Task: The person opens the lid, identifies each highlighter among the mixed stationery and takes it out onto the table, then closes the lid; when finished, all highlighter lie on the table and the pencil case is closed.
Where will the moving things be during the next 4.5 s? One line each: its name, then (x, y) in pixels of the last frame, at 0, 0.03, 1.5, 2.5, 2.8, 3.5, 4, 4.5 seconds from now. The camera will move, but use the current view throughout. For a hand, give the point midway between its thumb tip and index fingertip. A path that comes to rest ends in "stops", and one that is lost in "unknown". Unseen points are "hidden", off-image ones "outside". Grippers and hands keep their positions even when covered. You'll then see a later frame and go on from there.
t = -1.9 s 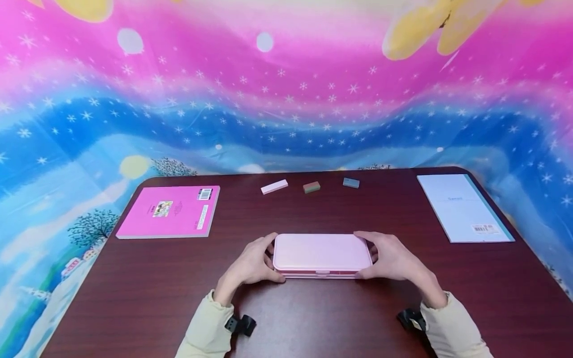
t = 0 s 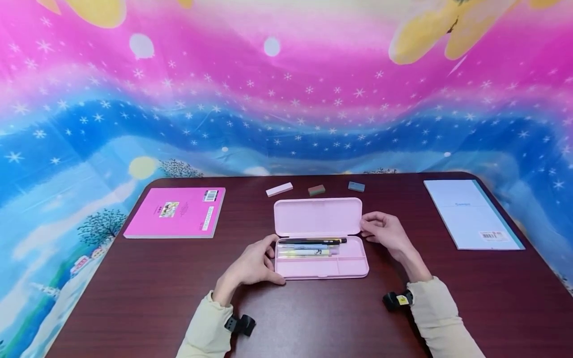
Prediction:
pale yellow highlighter with black print: (306, 253) (306, 253) (306, 253) (306, 253) (306, 253) (306, 253) (311, 248) (320, 241)
right hand: (356, 222) (356, 222) (351, 221) (325, 247) (324, 251) (324, 255) (329, 245) (339, 231)

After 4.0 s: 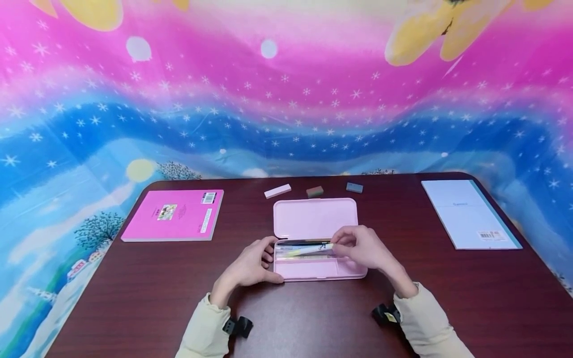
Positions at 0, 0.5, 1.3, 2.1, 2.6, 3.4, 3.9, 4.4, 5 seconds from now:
pale yellow highlighter with black print: (310, 250) (318, 242) (374, 212) (387, 220) (385, 227) (388, 227) stops
right hand: (328, 246) (337, 232) (393, 206) (406, 212) (403, 222) (407, 225) (406, 228) (406, 224) (400, 214)

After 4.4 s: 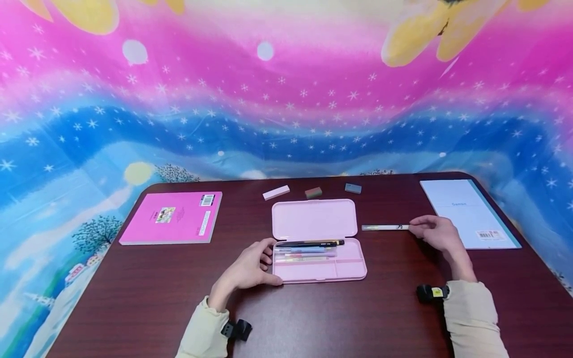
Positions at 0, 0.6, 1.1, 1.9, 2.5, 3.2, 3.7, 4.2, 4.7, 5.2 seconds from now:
light blue highlighter: (302, 251) (302, 251) (302, 251) (302, 251) (302, 251) (303, 252) (306, 250) (317, 241) (335, 231) (353, 225)
right hand: (404, 225) (399, 214) (378, 217) (341, 230) (321, 246) (317, 255) (320, 251) (333, 234) (349, 222) (368, 217)

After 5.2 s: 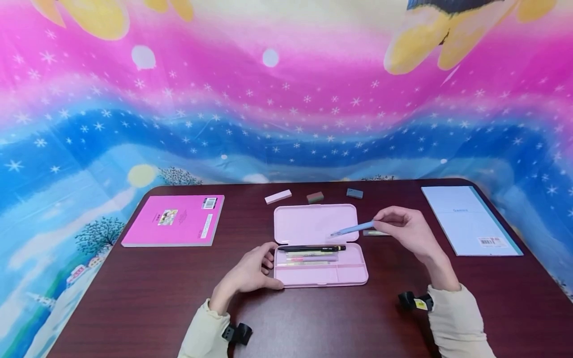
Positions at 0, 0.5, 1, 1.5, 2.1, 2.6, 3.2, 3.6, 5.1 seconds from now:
light blue highlighter: (355, 229) (383, 225) (392, 230) (390, 235) (390, 240) stops
right hand: (369, 221) (400, 220) (410, 223) (409, 226) (408, 237) (409, 239) (409, 239) (408, 224) (332, 245)

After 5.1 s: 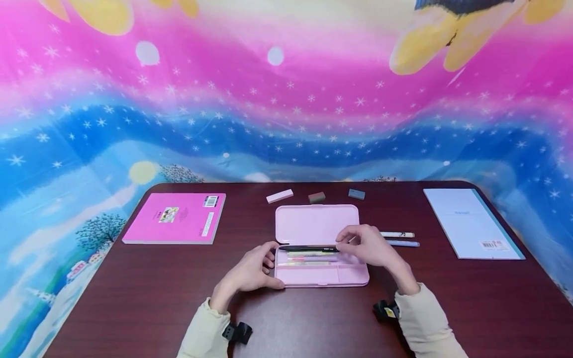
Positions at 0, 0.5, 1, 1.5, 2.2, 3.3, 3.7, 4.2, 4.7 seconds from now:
black pen: (312, 249) (313, 249) (314, 250) (320, 247) (336, 237) (387, 232) (400, 238) (400, 244) (401, 246)
right hand: (334, 245) (333, 251) (334, 254) (340, 243) (356, 229) (410, 225) (425, 232) (425, 239) (424, 243)

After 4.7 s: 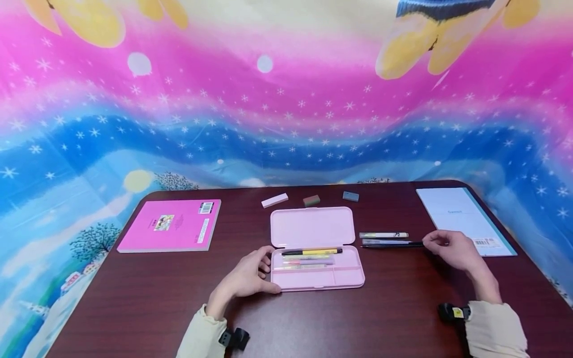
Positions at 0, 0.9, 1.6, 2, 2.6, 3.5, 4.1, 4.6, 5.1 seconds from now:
right hand: (418, 243) (417, 246) (413, 234) (396, 229) (347, 235) (330, 252) (325, 259) stops

